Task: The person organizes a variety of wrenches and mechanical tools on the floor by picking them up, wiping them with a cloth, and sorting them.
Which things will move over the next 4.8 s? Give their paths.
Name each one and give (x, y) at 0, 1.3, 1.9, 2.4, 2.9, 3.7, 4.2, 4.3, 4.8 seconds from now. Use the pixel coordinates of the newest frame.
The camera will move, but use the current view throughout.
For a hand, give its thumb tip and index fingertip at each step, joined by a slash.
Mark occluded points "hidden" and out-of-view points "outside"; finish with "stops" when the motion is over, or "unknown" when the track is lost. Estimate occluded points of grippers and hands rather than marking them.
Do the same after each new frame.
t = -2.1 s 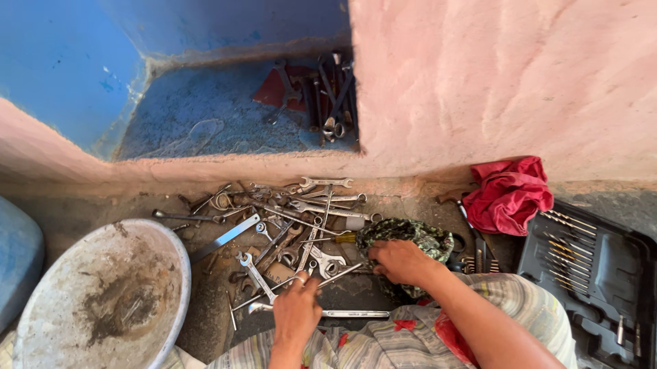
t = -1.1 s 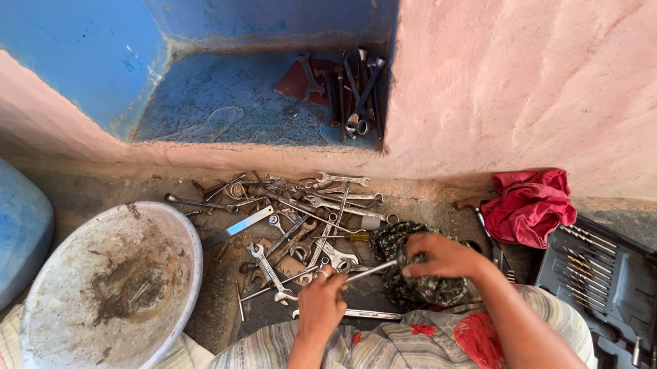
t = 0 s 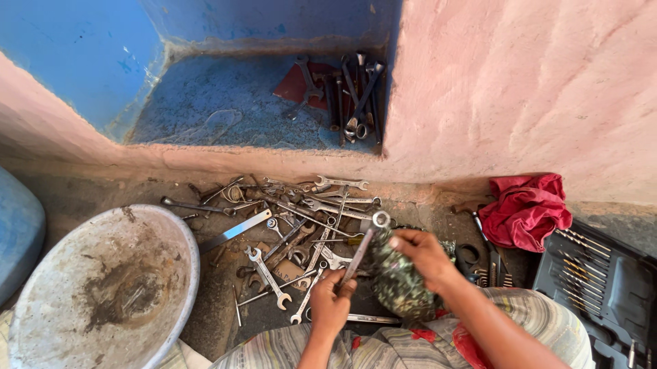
silver double-ended ring spanner: (355, 262) (370, 270) (396, 238) (368, 230) (391, 244) (352, 238) (335, 280) (333, 280) (339, 278)
green camouflage cloth: (404, 277) (397, 274) (404, 271) (396, 277) (396, 274) (410, 265) (409, 263) (411, 266) (410, 269)
left hand: (354, 283)/(354, 276) (362, 290)/(365, 279) (372, 284)/(368, 288) (335, 280)/(343, 263) (359, 294)/(352, 264) (360, 280)/(356, 259) (337, 292)/(345, 279) (334, 289)/(342, 277) (332, 286)/(342, 276)
right hand: (393, 240)/(389, 240) (379, 244)/(377, 249) (403, 223)/(396, 233) (353, 273)/(353, 275) (392, 235)/(387, 239) (369, 268)/(375, 259) (371, 280)/(374, 268) (382, 275)/(380, 260) (403, 258)/(399, 243)

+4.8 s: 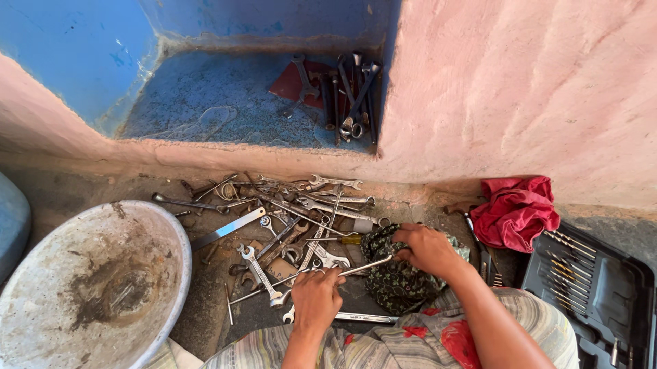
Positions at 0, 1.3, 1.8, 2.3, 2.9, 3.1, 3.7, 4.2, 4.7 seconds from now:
silver double-ended ring spanner: (336, 276) (353, 271) (351, 261) (349, 264) (347, 259) (346, 262) (349, 260) (349, 269) (351, 272)
green camouflage cloth: (407, 268) (403, 270) (400, 262) (403, 266) (405, 264) (406, 265) (397, 265) (391, 276) (389, 284)
left hand: (329, 283)/(339, 274) (344, 278)/(351, 278) (344, 271)/(351, 272) (346, 272)/(350, 271) (342, 271)/(346, 266) (342, 271)/(345, 268) (345, 270)/(349, 269) (346, 277)/(352, 279) (346, 284)/(352, 288)
right hand: (399, 256)/(396, 242) (395, 239)/(392, 240) (417, 214)/(413, 215) (383, 236)/(384, 224) (372, 249)/(362, 241) (374, 245)/(369, 237) (406, 221)/(404, 210) (382, 242)/(373, 230) (368, 271)/(358, 263)

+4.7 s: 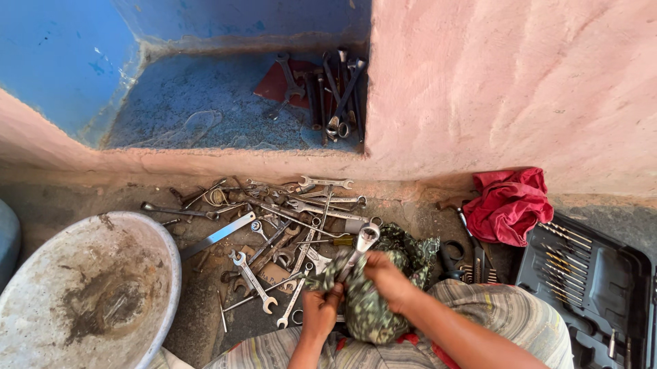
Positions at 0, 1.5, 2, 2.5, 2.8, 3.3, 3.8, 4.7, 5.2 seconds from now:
silver double-ended ring spanner: (344, 274) (337, 273) (335, 275) (336, 276) (322, 265) (333, 270) (335, 276) stops
green camouflage cloth: (382, 284) (393, 269) (391, 271) (399, 273) (396, 273) stops
left hand: (339, 286)/(346, 290) (332, 281)/(332, 274) (332, 282)/(333, 277) (329, 283)/(330, 278) (321, 275)/(325, 273) (331, 276)/(334, 274) (334, 280)/(335, 276) stops
right hand: (361, 272)/(351, 265) (373, 243)/(369, 235) (368, 244)/(366, 234) (386, 253)/(380, 242) (385, 244)/(385, 236) (387, 236)/(387, 231) (360, 252)/(362, 230) (374, 241)/(371, 230) (371, 242)/(366, 231)

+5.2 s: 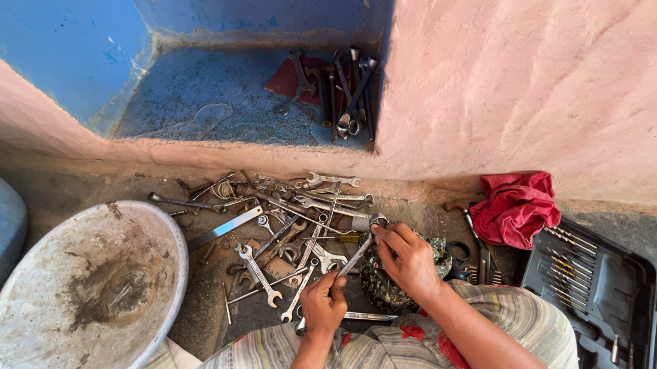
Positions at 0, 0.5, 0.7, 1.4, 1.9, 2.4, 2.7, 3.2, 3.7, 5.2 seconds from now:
silver double-ended ring spanner: (342, 273) (338, 270) (327, 265) (342, 270) stops
green camouflage cloth: (400, 271) (405, 269) (400, 270) (402, 270) (401, 270) (398, 271) (388, 278) (393, 269) stops
left hand: (340, 277)/(340, 271) (334, 276)/(336, 272) (327, 273)/(331, 269) (337, 277)/(338, 272) (337, 276)/(338, 270) (336, 280)/(338, 272) (333, 284)/(337, 268) (339, 278)/(338, 269) (345, 276)/(346, 274) (340, 274)/(338, 269)
right hand: (380, 239)/(376, 227) (393, 244)/(390, 238) (396, 235)/(392, 226) (381, 246)/(375, 236) (387, 239)/(385, 230) (385, 238)/(385, 228) (393, 228)/(384, 228) (390, 238)/(382, 223) stops

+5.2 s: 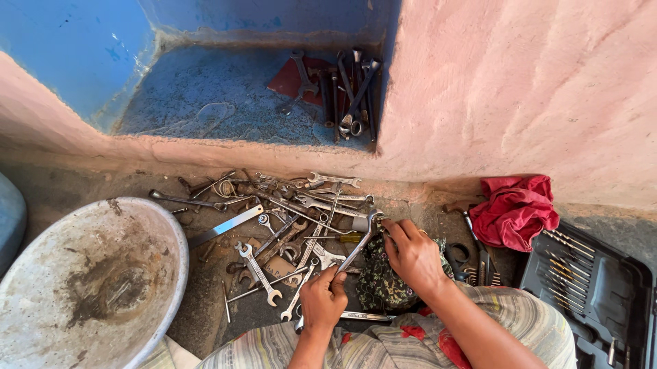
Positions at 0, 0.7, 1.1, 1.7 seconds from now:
left hand: (340, 272)/(339, 267) (339, 277)/(339, 269) (333, 278)/(337, 264) (329, 270)/(327, 255)

